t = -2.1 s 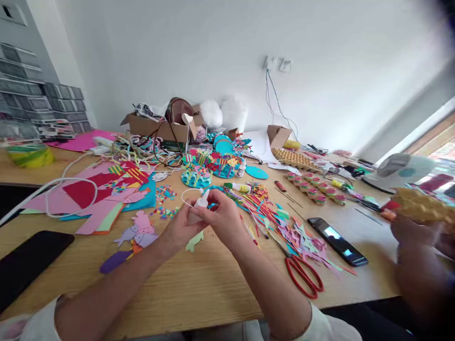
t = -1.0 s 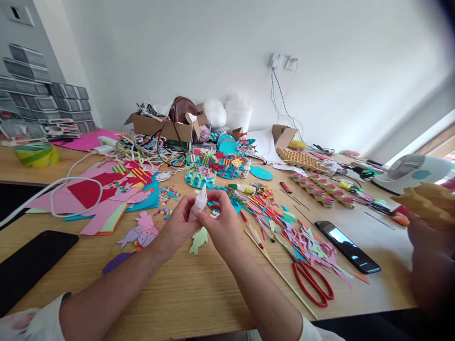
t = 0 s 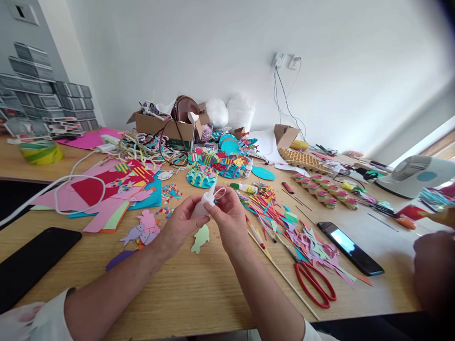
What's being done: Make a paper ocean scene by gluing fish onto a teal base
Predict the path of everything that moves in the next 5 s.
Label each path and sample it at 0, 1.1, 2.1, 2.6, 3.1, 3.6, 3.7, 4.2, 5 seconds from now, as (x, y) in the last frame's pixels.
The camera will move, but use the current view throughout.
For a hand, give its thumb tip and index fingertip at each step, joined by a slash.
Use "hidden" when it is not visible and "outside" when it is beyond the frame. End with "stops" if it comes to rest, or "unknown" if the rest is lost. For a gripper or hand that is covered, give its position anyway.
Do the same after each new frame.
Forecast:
right hand: (204, 202)/(214, 191) (212, 199)/(215, 180) (210, 202)/(213, 188) (211, 201)/(219, 187) (223, 193)/(223, 188) (223, 193)/(222, 189) (222, 192)/(222, 188) (210, 206)/(214, 191) (210, 211)/(216, 195)

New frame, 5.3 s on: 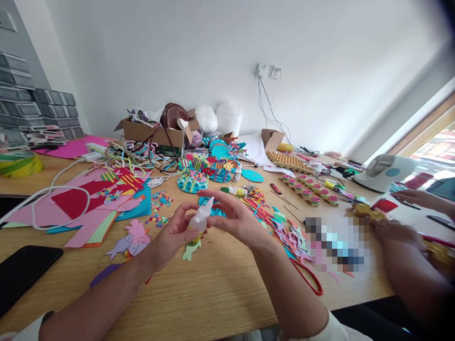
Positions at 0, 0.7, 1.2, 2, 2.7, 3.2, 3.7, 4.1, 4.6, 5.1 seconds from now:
small white glue bottle: (200, 220) (200, 218) (199, 216) (201, 217) (203, 218) (201, 218) (204, 218) (205, 220) (198, 222) (214, 245)
left hand: (200, 229)/(199, 209) (201, 228)/(198, 209) (201, 226)/(195, 207) (202, 230)/(196, 210) (205, 231)/(203, 211) (204, 230)/(202, 213) (207, 232)/(205, 218) (208, 232)/(205, 216) (201, 233)/(199, 212) (217, 256)/(221, 236)
right hand: (206, 221)/(200, 194) (199, 228)/(200, 194) (191, 214)/(197, 205) (183, 223)/(202, 216) (196, 219)/(198, 217) (199, 223)/(198, 218) (197, 222)/(205, 221) (199, 224)/(206, 221) (248, 250)/(245, 248) (210, 254)/(212, 235)

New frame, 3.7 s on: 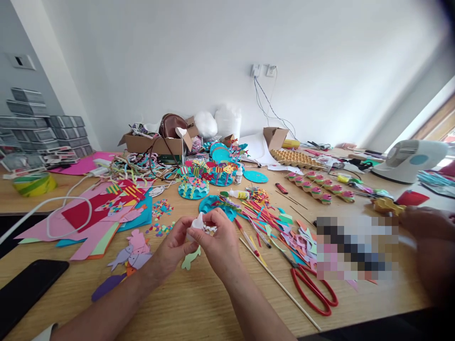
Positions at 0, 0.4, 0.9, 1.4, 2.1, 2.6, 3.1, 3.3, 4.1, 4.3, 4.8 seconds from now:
small white glue bottle: (197, 225) (197, 227) (191, 230) (206, 253) (200, 250) (189, 244) (194, 248) (193, 250) (156, 241) (154, 243) (189, 254)
red-handled scissors: (306, 280) (306, 280) (306, 280) (306, 280) (306, 280) (307, 282) (308, 275) (304, 273) (199, 299) (192, 300) (305, 270)
left hand: (199, 240)/(199, 225) (200, 240)/(199, 223) (193, 241)/(192, 220) (208, 264)/(214, 243) (200, 261)/(203, 244) (193, 252)/(193, 232) (200, 254)/(201, 243) (199, 257)/(204, 240) (149, 226)/(159, 222) (148, 228)/(159, 224) (189, 258)/(200, 246)
right hand: (190, 229)/(197, 228) (192, 231)/(198, 228) (244, 257)/(241, 255) (202, 263)/(202, 243) (197, 256)/(200, 251) (301, 271)/(302, 272) (314, 277)/(309, 277) (297, 264)/(296, 265) (206, 305)/(199, 296) (199, 298)/(192, 303) (300, 264)/(301, 262)

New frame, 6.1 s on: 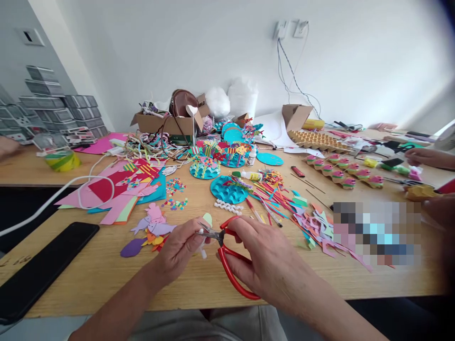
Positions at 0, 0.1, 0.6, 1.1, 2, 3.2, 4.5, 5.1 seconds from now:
red-handled scissors: (230, 252) (229, 253) (227, 253) (229, 255) (230, 259) (236, 261) (238, 262) (235, 264)
left hand: (202, 234)/(210, 245) (203, 235)/(212, 244) (202, 239)/(217, 239) (203, 238)/(217, 243) (205, 238)/(217, 245) (205, 242)/(222, 240) (207, 244)/(224, 239) (208, 245)/(224, 240)
right hand: (228, 248)/(226, 241) (228, 250)/(225, 241) (226, 251)/(224, 243) (226, 254)/(225, 244) (219, 255)/(231, 266) (223, 262)/(238, 261) (223, 262)/(236, 261) (229, 263)/(231, 261)

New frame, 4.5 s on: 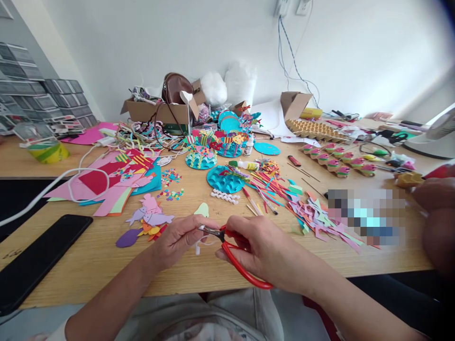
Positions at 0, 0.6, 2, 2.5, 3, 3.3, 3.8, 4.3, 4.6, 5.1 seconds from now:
red-handled scissors: (234, 248) (231, 250) (227, 248) (226, 250) (227, 253) (225, 252) (229, 254) (227, 254) (228, 256) (229, 257)
left hand: (203, 232)/(220, 227) (204, 233)/(220, 228) (205, 231)/(209, 233) (206, 230)/(209, 233) (208, 232)/(212, 234) (208, 232)/(212, 231) (208, 232)/(211, 232) (206, 231)/(211, 234) (203, 233)/(212, 235) (205, 236)/(216, 237)
right hand: (219, 248)/(232, 248) (225, 249)/(228, 248) (216, 247)/(223, 241) (215, 249)/(223, 244) (215, 251)/(226, 249) (218, 249)/(223, 248) (211, 250)/(227, 256) (221, 250)/(227, 249) (221, 253)/(229, 253) (220, 254)/(228, 253)

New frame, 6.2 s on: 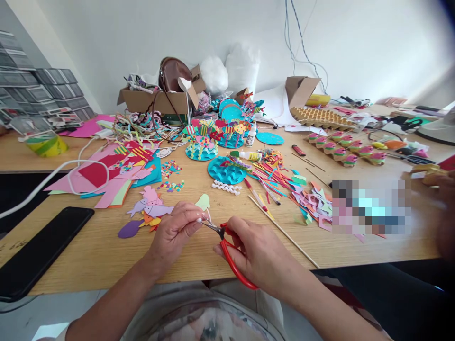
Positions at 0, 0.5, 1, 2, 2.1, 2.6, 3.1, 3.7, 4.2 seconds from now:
red-handled scissors: (230, 246) (228, 251) (224, 257) (224, 249) stops
left hand: (201, 224)/(210, 222) (207, 229)/(210, 229) (204, 230)/(207, 231) (197, 227)/(204, 225) (199, 227)/(205, 226) (199, 228)/(204, 226) (199, 229)/(203, 229) (198, 228)/(204, 224) (199, 227)/(204, 224)
right hand: (219, 244)/(227, 241) (215, 250)/(228, 249) (215, 252)/(226, 255) (214, 246)/(223, 242) (213, 248)/(221, 241) (212, 247)/(221, 243) (210, 250)/(221, 248) (215, 245)/(221, 243) (215, 245)/(220, 247)

